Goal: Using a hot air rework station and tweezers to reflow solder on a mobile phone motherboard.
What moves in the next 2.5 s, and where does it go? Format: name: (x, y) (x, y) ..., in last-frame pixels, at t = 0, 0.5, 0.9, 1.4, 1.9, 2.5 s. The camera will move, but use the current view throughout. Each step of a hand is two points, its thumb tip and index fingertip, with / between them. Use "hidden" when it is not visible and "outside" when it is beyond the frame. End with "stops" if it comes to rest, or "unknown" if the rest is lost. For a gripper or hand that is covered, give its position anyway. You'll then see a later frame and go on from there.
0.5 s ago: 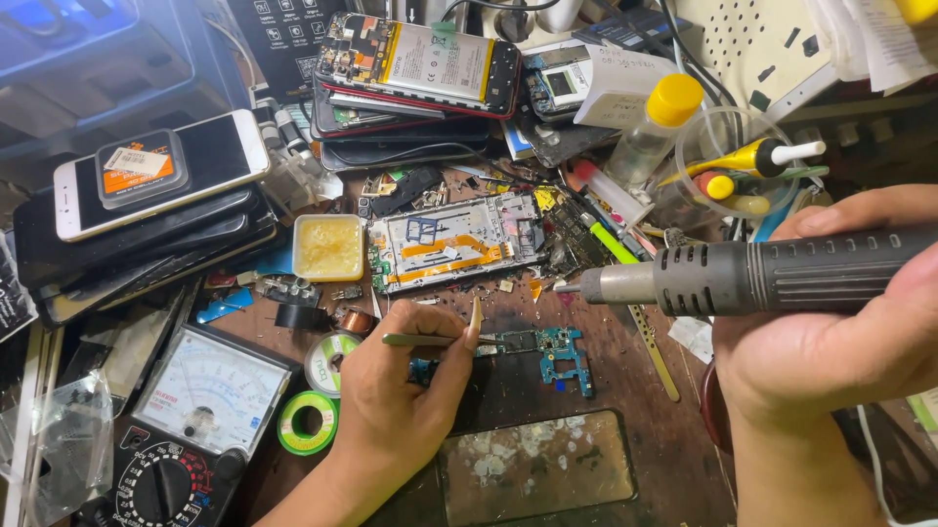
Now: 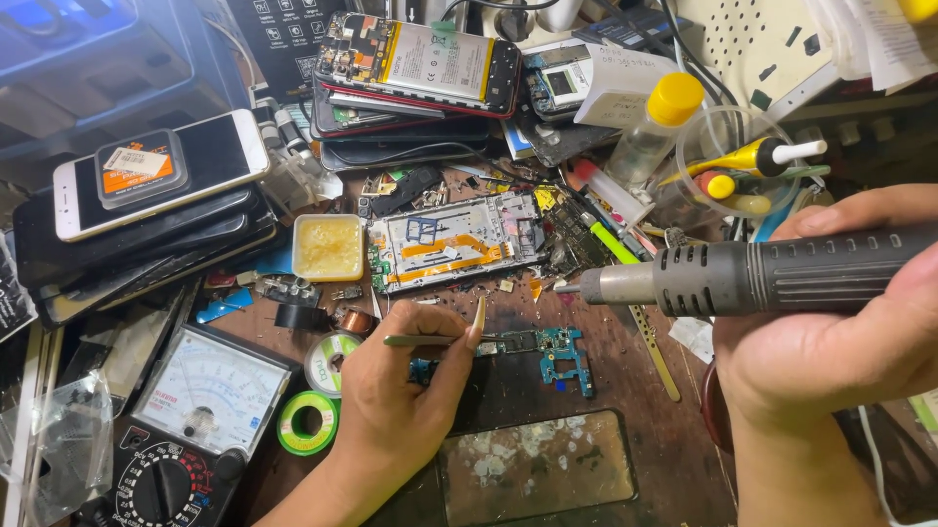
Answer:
black hot air gun: (762, 277) (761, 279) (737, 290) (720, 292) (724, 289) (728, 292)
right hand: outside/(852, 259) outside/(849, 262) (772, 254)/(797, 233) (679, 280)/(665, 305) (677, 277)/(659, 287) (676, 277)/(662, 294)

